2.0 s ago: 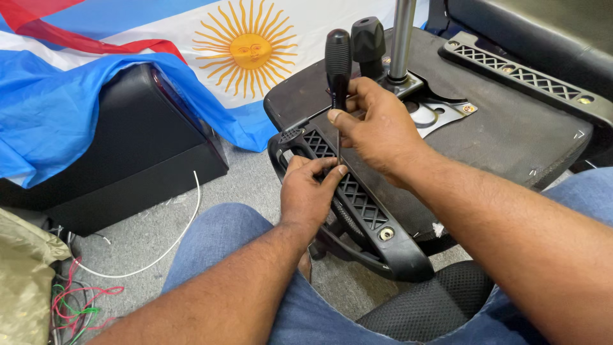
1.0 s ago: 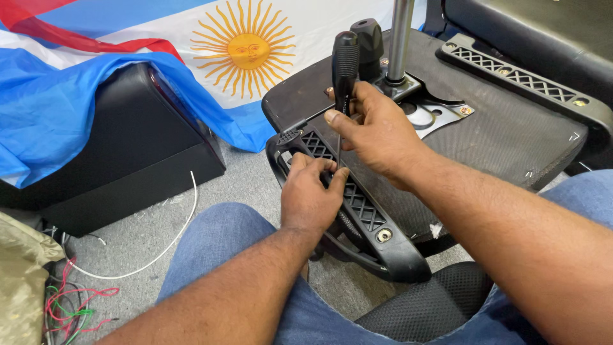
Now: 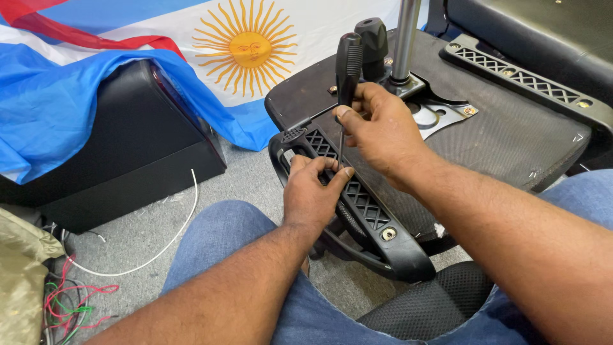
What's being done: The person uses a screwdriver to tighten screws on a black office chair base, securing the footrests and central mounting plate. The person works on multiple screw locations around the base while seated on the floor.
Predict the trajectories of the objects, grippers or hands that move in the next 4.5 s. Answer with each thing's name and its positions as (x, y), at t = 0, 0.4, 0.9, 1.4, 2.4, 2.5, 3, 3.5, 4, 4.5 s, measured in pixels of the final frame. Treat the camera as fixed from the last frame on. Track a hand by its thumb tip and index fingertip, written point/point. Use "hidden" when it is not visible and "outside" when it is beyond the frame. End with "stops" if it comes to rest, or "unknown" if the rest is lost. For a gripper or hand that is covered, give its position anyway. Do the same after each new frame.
black-handled screwdriver: (347, 86) (345, 88) (344, 87) (349, 88) (338, 89) (340, 90) (343, 90) (352, 88) (359, 90) (353, 88)
right hand: (336, 111)/(338, 104) (335, 111)/(338, 106) (325, 113)/(336, 108) (332, 112)/(335, 107) (328, 120)/(338, 111) (332, 121)/(341, 116) (333, 115)/(336, 107) (333, 112)/(347, 103) (337, 119)/(350, 114) (336, 111)/(343, 101)

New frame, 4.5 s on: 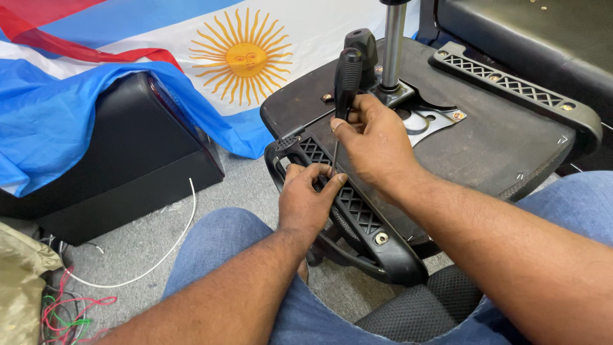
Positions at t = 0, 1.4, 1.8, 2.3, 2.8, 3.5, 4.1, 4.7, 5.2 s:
black-handled screwdriver: (345, 98) (347, 104) (348, 102) (360, 102) (348, 101) (350, 100) (352, 100) (351, 101) (355, 102)
right hand: (329, 120)/(335, 110) (325, 128)/(333, 124) (329, 125)/(338, 120) (339, 124)/(347, 122) (334, 122)/(338, 116) (334, 116)/(339, 108) (327, 119)/(334, 118) (328, 122)/(341, 116) (331, 121)/(338, 115)

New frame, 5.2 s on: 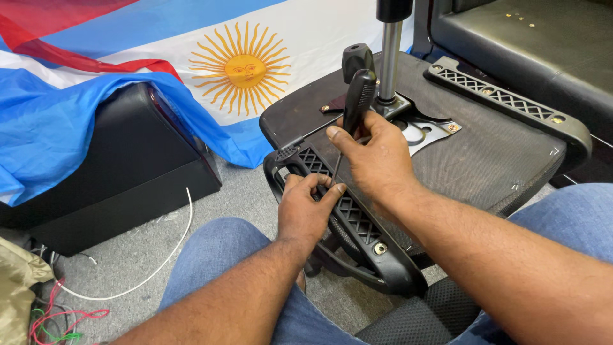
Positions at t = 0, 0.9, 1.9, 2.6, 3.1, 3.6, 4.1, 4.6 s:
right hand: (330, 132)/(337, 126) (336, 131)/(349, 123) (333, 133)/(348, 137) (341, 129)/(352, 128) (336, 128)/(346, 122) (333, 136)/(347, 134) (338, 132)/(350, 134) (333, 132)/(350, 122)

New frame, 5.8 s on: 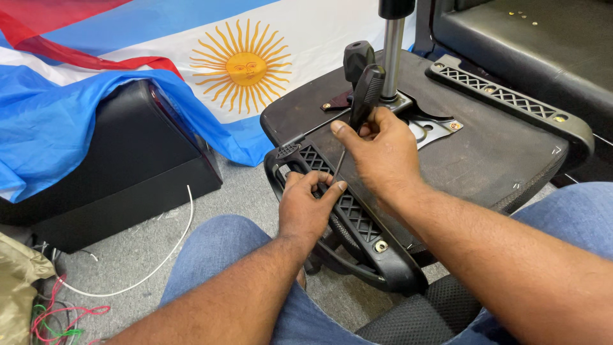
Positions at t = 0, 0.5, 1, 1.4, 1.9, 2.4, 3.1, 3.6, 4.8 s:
right hand: (337, 128)/(352, 132) (341, 128)/(350, 130) (338, 121)/(347, 118) (340, 125)/(350, 122) (340, 140)/(351, 138) (341, 133)/(350, 129) (342, 129)/(351, 124) (338, 128)/(352, 124) (338, 136)/(350, 134)

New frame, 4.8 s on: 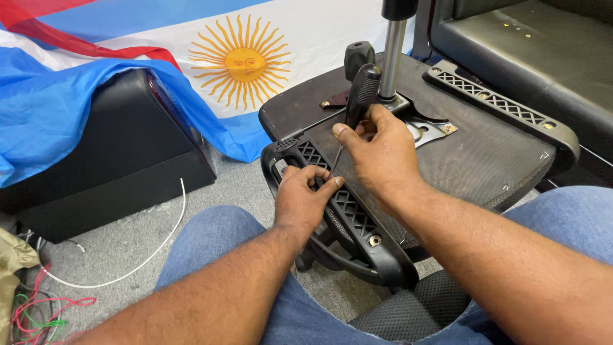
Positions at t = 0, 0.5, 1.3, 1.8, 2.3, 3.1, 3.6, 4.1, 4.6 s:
right hand: (337, 131)/(349, 130) (343, 123)/(351, 119) (340, 126)/(355, 128) (344, 126)/(354, 125) (348, 123)/(353, 119) (343, 118)/(351, 113) (339, 131)/(350, 132) (343, 126)/(350, 122) (345, 123)/(352, 114)

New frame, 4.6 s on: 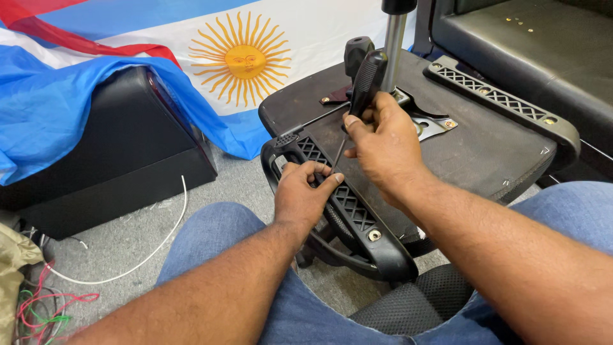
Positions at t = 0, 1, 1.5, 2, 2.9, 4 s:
black-handled screwdriver: (361, 98) (343, 97) (320, 108) (335, 95) (336, 96) (322, 109)
right hand: (345, 119)/(352, 110) (343, 122)/(332, 109) (324, 134)/(320, 121) (330, 122)/(328, 107) (322, 122)/(329, 110) (313, 136)/(323, 117)

